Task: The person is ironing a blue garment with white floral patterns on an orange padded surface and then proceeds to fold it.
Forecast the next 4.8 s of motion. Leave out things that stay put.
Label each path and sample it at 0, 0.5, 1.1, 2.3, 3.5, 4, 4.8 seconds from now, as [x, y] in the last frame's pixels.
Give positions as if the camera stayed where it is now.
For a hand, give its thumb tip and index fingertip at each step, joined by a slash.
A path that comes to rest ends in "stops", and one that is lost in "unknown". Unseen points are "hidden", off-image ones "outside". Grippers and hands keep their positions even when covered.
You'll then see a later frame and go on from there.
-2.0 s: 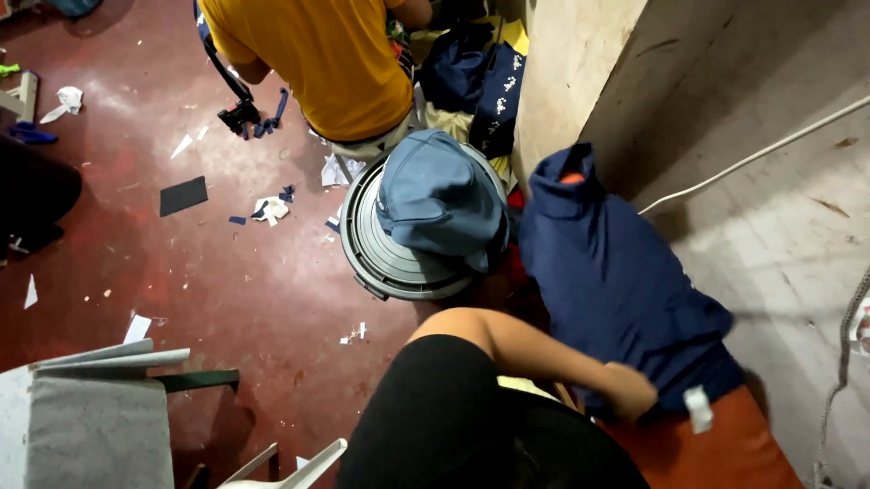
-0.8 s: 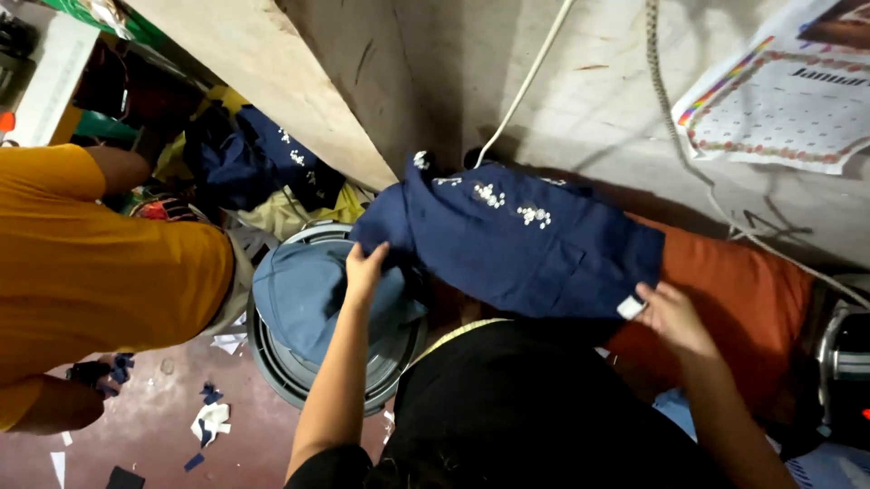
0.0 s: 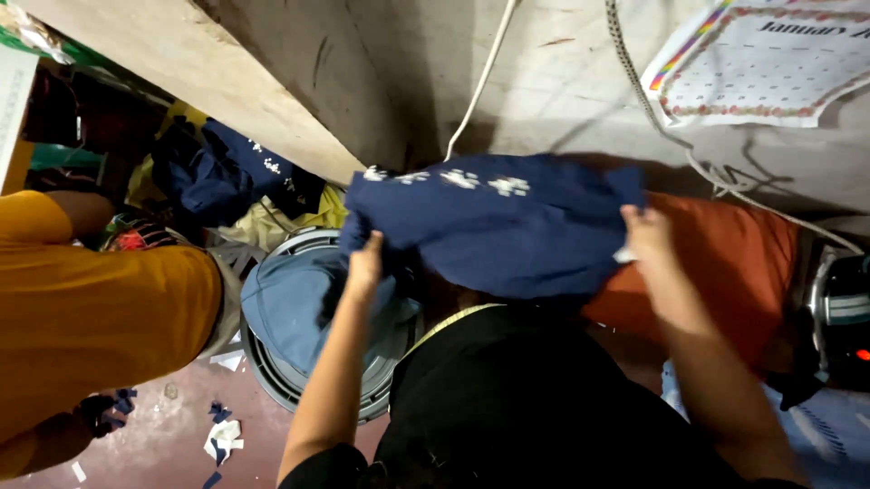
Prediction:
navy blue garment with white floral embroidery: [496, 224] [516, 232] [525, 229] stops
red spray bottle with black nozzle: hidden hidden hidden hidden [669, 306] [494, 257] [543, 287]
left hand: [382, 226]/[382, 243] [455, 251]/[438, 261] [464, 287]/[436, 275] [380, 200]/[371, 208] [338, 239]/[348, 248] [369, 280]/[381, 287] [428, 253]/[422, 258]
right hand: [627, 206]/[632, 220] [637, 228]/[671, 202] [623, 303]/[658, 310] [631, 223]/[674, 197] [672, 275]/[673, 256] [441, 235]/[452, 236] [493, 266]/[500, 266]

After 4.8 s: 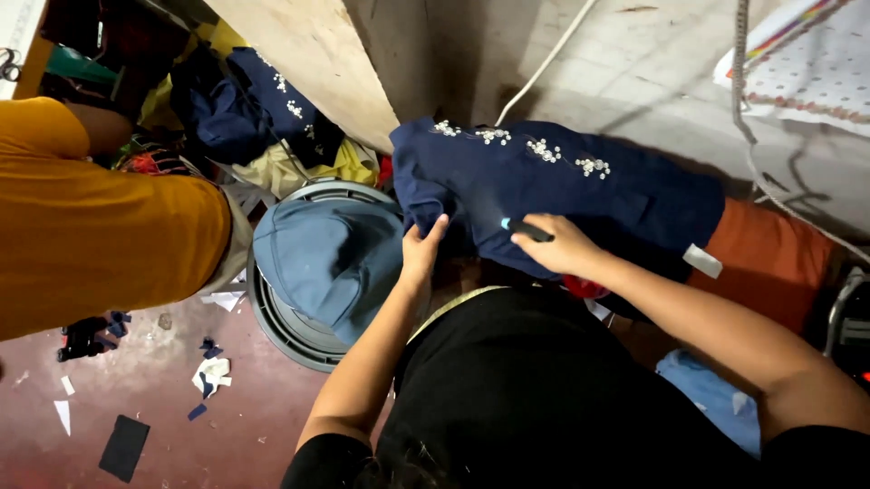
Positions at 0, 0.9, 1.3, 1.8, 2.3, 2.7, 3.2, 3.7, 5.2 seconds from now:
navy blue garment with white floral embroidery: [557, 197] [563, 202] [559, 202] [576, 201] [570, 200] [581, 204] [578, 214] [575, 232] [530, 197]
red spray bottle with black nozzle: [564, 265] [666, 328] [674, 248] [687, 313] [704, 357] [783, 398] [775, 391] hidden hidden
black and teal clothes iron: [852, 326] [852, 326] [852, 326] [852, 326] [852, 326] [852, 326] [852, 326] [859, 340] [434, 186]
left hand: [450, 215]/[442, 221] [458, 200]/[449, 219] [456, 199]/[439, 205] [489, 204]/[456, 209] [468, 208]/[437, 204] [468, 207]/[441, 202] [463, 208]/[438, 197] [461, 215]/[449, 200] [395, 187]/[397, 194]
right hand: [516, 237]/[523, 238] [626, 281]/[628, 280] [649, 200]/[649, 198] [660, 264]/[663, 262] [679, 302]/[683, 309] [809, 368]/[832, 364] [794, 394]/[810, 400] outside [403, 177]/[436, 179]

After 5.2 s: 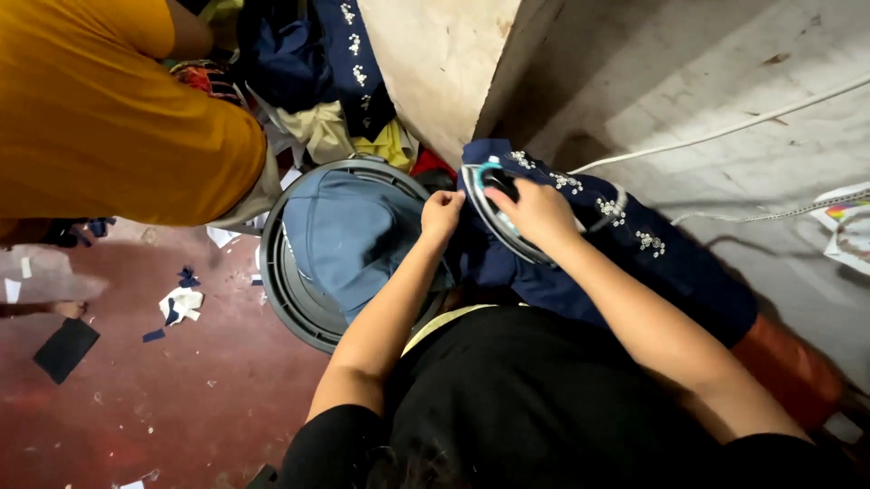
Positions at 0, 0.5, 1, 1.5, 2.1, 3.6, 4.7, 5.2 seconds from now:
navy blue garment with white floral embroidery: [598, 251] [599, 250] [600, 246] [599, 256] [574, 244] [574, 244] [610, 258] [603, 256]
black and teal clothes iron: [514, 211] [527, 228] [553, 246] [570, 260] [583, 271] [553, 268] [571, 267] [558, 232]
left hand: [460, 193]/[457, 199] [460, 194]/[459, 199] [459, 188]/[458, 195] [457, 188]/[455, 195] [404, 263]/[408, 264] [406, 319]/[408, 318] [467, 235]/[464, 239] [473, 170]/[466, 165]
right hand: [493, 194]/[520, 205] [509, 213]/[533, 215] [536, 234]/[562, 242] [557, 240]/[576, 255] [582, 250]/[596, 263] [537, 248]/[560, 256] [565, 248]/[579, 248] [545, 208]/[563, 226]

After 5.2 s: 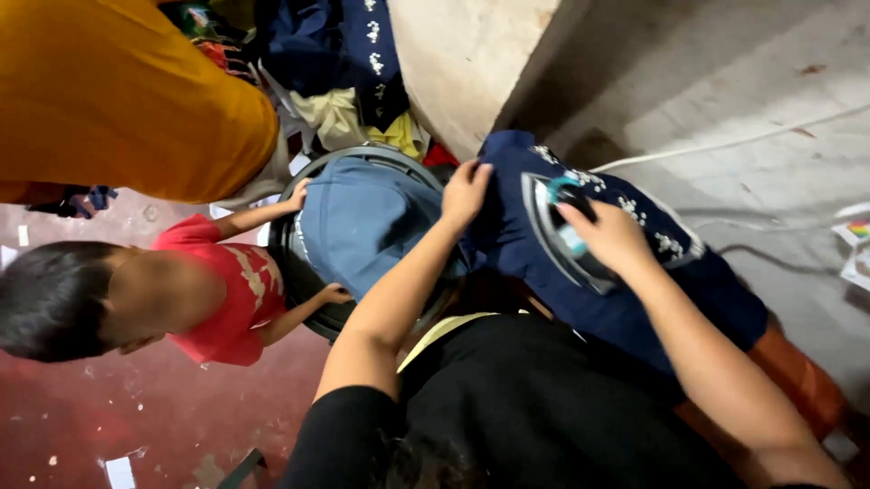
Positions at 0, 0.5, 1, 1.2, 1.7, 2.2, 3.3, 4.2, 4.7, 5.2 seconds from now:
navy blue garment with white floral embroidery: [612, 258] [599, 254] [593, 259] [589, 260] [589, 258] [595, 261] [608, 256] [605, 259] [602, 256] [609, 255]
black and teal clothes iron: [571, 231] [566, 227] [537, 205] [531, 208] [535, 205] [593, 240] [587, 253] [660, 334] [683, 319] [693, 303]
left hand: [486, 166]/[479, 161] [490, 132]/[489, 150] [468, 177]/[467, 182] [469, 179]/[469, 184] [468, 178]/[468, 182] [465, 180]/[465, 185] [478, 224]/[468, 226] [521, 224]/[504, 235] [504, 217]/[490, 208] [510, 196]/[491, 199]
right hand: [560, 206]/[575, 226] [556, 207]/[583, 232] [516, 189]/[547, 205] [508, 190]/[539, 204] [510, 186]/[540, 201] [584, 208]/[603, 229] [585, 234]/[601, 251] [659, 326]/[677, 347] [705, 295]/[699, 313] [713, 274]/[705, 295]

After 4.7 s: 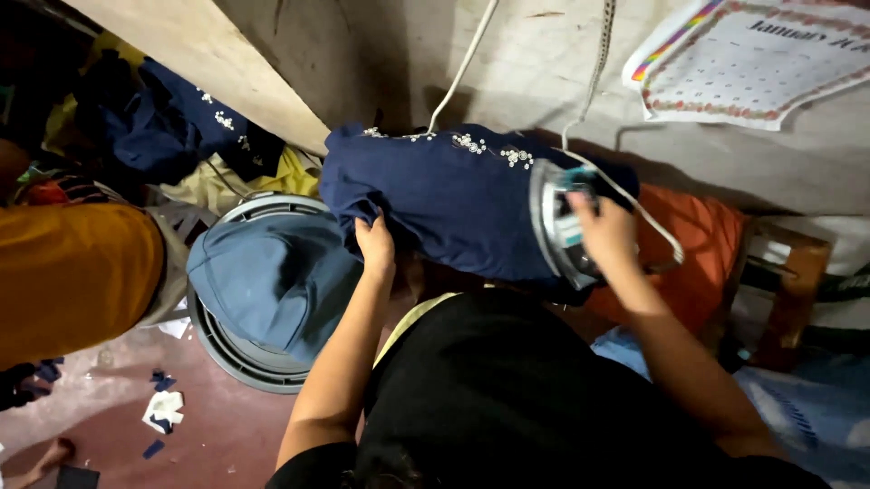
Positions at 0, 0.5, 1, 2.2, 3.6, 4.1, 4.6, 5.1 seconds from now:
navy blue garment with white floral embroidery: [469, 204] [463, 203] [449, 197] [441, 183] [444, 184] [439, 188] [447, 188] [450, 192]
black and teal clothes iron: [568, 224] [563, 207] [530, 228] [486, 221] [472, 225] [473, 224] [535, 198] [551, 212]
left hand: [380, 208]/[368, 205] [368, 188]/[359, 198] [329, 207]/[283, 236] [358, 125]/[354, 138] [368, 135]/[352, 144] [369, 138]/[352, 144] [371, 139]/[352, 144] [377, 147]/[346, 146]
right hand: [571, 194]/[581, 211] [563, 174]/[574, 194] [527, 214]/[547, 221] [482, 198]/[498, 217] [468, 209]/[490, 223] [471, 202]/[487, 219] [541, 157]/[552, 183] [561, 175]/[568, 198]

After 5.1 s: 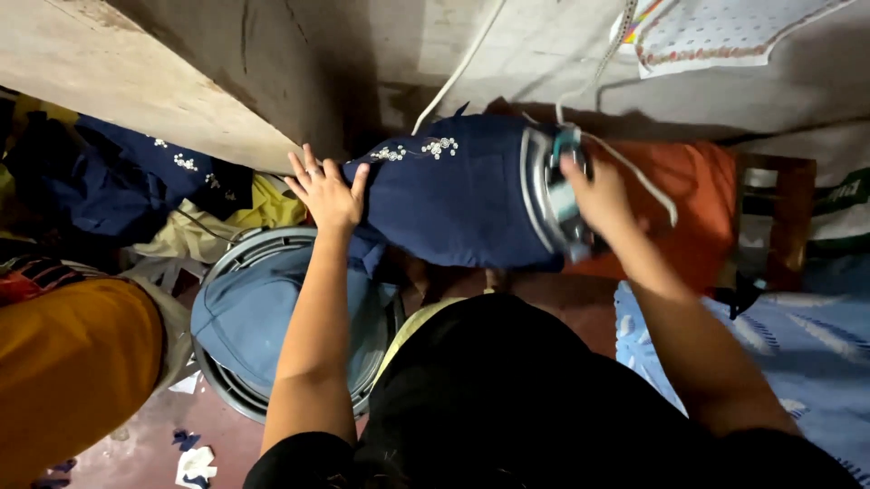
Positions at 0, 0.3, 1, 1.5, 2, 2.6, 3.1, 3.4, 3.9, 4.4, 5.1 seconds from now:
navy blue garment with white floral embroidery: [451, 193] [449, 196] [465, 196] [453, 198] [459, 207] [476, 215] [473, 207] [469, 201] [461, 219] [471, 193] [457, 206]
black and teal clothes iron: [560, 193] [548, 183] [576, 249] [691, 232] [717, 223] [682, 222] [501, 200] [448, 208] [481, 207] [478, 192] [497, 191]
left hand: [369, 165]/[334, 170] [363, 165]/[329, 165] [433, 216]/[405, 199] [569, 221]/[564, 203] [567, 271]/[560, 271] [392, 200]/[373, 189] [348, 189]/[328, 181] [330, 172]/[317, 168] [318, 205]/[307, 205] [338, 162]/[329, 149] [319, 174]/[312, 165]
right hand: [565, 154]/[573, 175] [545, 148]/[559, 161] [557, 269]/[584, 258] [686, 217]/[694, 220] [714, 197]/[732, 224] [682, 203]/[683, 209] [482, 199]/[515, 192] [421, 206]/[459, 199] [458, 206]/[493, 202] [449, 184]/[474, 166] [475, 181]/[503, 180]

